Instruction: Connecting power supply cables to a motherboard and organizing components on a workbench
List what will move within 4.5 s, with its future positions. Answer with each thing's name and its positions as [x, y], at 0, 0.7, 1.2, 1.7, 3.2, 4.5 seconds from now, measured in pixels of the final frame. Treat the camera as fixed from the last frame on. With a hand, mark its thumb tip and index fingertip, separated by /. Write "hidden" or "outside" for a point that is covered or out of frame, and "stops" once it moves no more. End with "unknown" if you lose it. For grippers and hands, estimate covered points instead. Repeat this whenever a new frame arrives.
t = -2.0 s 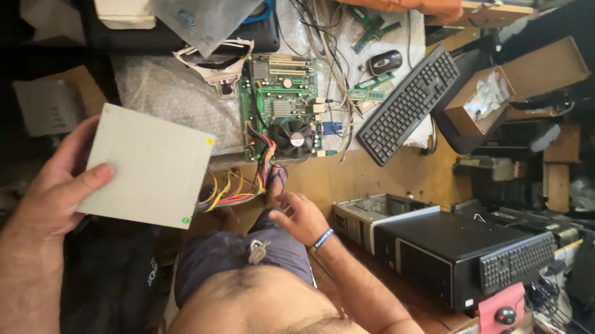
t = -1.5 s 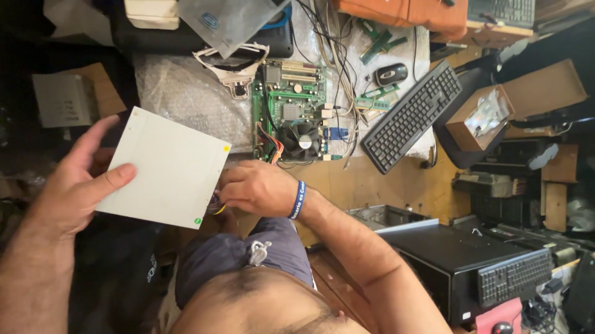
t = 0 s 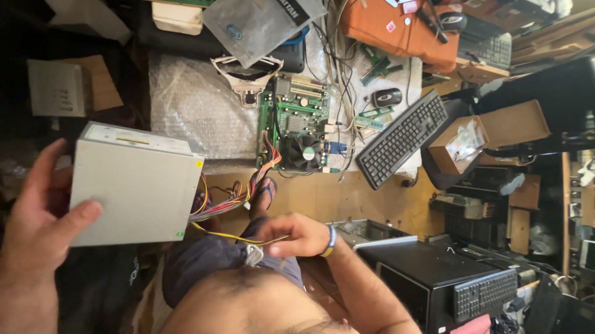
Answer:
grey power supply unit: [136, 187] [122, 179] [172, 126] [181, 122] [198, 136] [198, 136]
multicoloured power cable bundle: [237, 199] [232, 202] [252, 179] [262, 173] [284, 150] [279, 153]
yellow and black CPU power cable: [237, 238] [225, 209] [253, 197] [261, 195] [305, 166] [304, 171]
left hand: [93, 204]/[63, 142] [95, 189]/[69, 131] [146, 129]/[127, 99] [152, 121]/[145, 110] [286, 174]/[288, 155] [293, 187]/[295, 176]
right hand: [272, 249]/[261, 240] [225, 241]/[211, 219] [240, 233]/[229, 219] [256, 225]/[246, 206] [339, 159]/[350, 158] [328, 147]/[329, 146]

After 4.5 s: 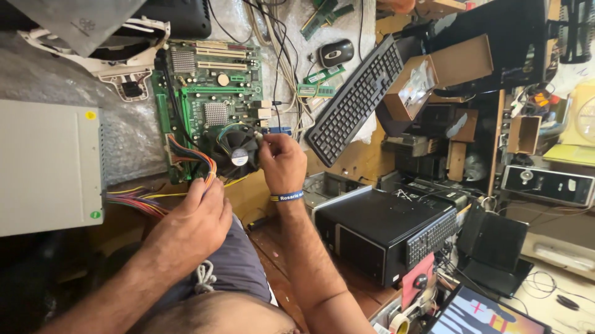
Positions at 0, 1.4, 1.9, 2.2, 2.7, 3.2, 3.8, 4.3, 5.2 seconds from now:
grey power supply unit: [50, 167] [50, 167] [50, 167] [50, 167] [50, 167] [50, 167] [50, 167] [50, 167] [16, 148]
multicoloured power cable bundle: [193, 176] [195, 175] [200, 176] [209, 180] [220, 190] [228, 202] [228, 202] [228, 202] [145, 187]
yellow and black CPU power cable: [236, 180] [243, 178] [243, 180] [241, 180] [246, 177] [248, 172] [217, 184] stops
left hand: [221, 218]/[223, 200] [229, 207]/[225, 201] [234, 205]/[231, 205] [235, 205]/[230, 207] [247, 200]/[245, 201] [258, 200]/[254, 205] [250, 216]/[256, 190] [204, 242]/[200, 226] [97, 228]/[23, 151]
right hand: [264, 143]/[265, 142] [258, 135]/[260, 132] [258, 136]/[260, 131] [262, 143]/[261, 135] [253, 171]/[257, 160] [257, 174]/[255, 166] [260, 175]/[256, 176] [255, 195]/[258, 190] [148, 213]/[129, 195]

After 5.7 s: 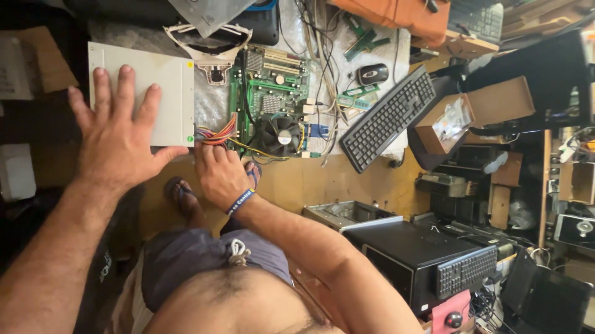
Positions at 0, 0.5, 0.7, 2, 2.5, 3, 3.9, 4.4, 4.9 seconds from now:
grey power supply unit: [144, 96] [154, 106] stops
multicoloured power cable bundle: [216, 136] [231, 152] stops
black mains power cord: hidden hidden hidden outside hidden hidden [14, 122] outside [55, 139]
left hand: [184, 158]/[154, 88] [173, 195]/[141, 164] [156, 239]/[127, 220] unknown
right hand: [199, 168]/[197, 142] [232, 186]/[225, 158] [252, 181]/[247, 159] [195, 143]/[193, 114] [194, 140]/[194, 116] [119, 117]/[128, 90] outside [98, 149]/[96, 107] [120, 163]/[85, 61]

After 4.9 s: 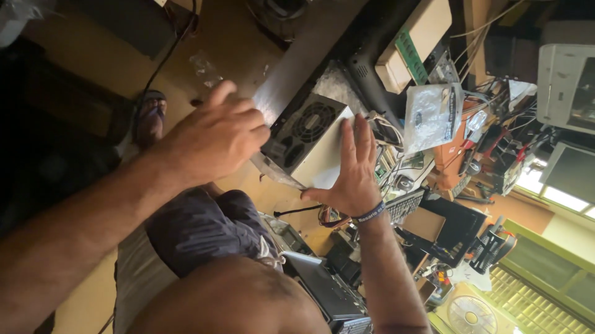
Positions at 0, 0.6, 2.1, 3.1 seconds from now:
black mains power cord: [260, 141] [285, 158] [310, 159] hidden
left hand: [251, 143]/[253, 140] [287, 152]/[284, 141] [284, 213]/[293, 183] [355, 240]/[360, 229]
right hand: [301, 199]/[348, 122] [294, 204]/[340, 122] [331, 285]/[364, 221] [310, 272]/[312, 258]

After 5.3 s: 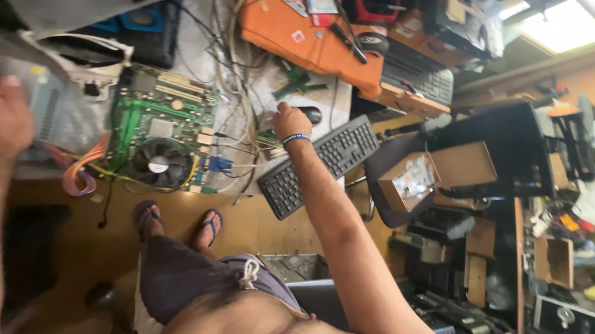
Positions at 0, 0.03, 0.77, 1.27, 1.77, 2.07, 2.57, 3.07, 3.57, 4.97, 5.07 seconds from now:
right hand: [278, 115]/[280, 113] [279, 114]/[280, 113] [276, 112]/[280, 110] [344, 175]/[347, 174] [329, 194]/[325, 192] [322, 192]/[327, 190] [331, 202]/[322, 191] [328, 194]/[329, 193] [319, 180]/[327, 185] [336, 197]/[325, 180] [325, 185]/[328, 187]

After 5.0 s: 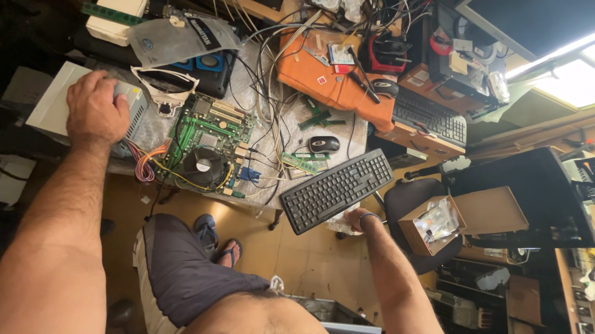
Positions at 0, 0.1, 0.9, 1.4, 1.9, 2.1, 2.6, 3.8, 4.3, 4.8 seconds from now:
right hand: [356, 230]/[346, 213] [345, 217]/[349, 220] [351, 234]/[346, 219] [339, 214]/[348, 230] [354, 233]/[346, 220] [356, 230]/[352, 228] [343, 212]/[348, 224] [356, 231]/[347, 216] stops

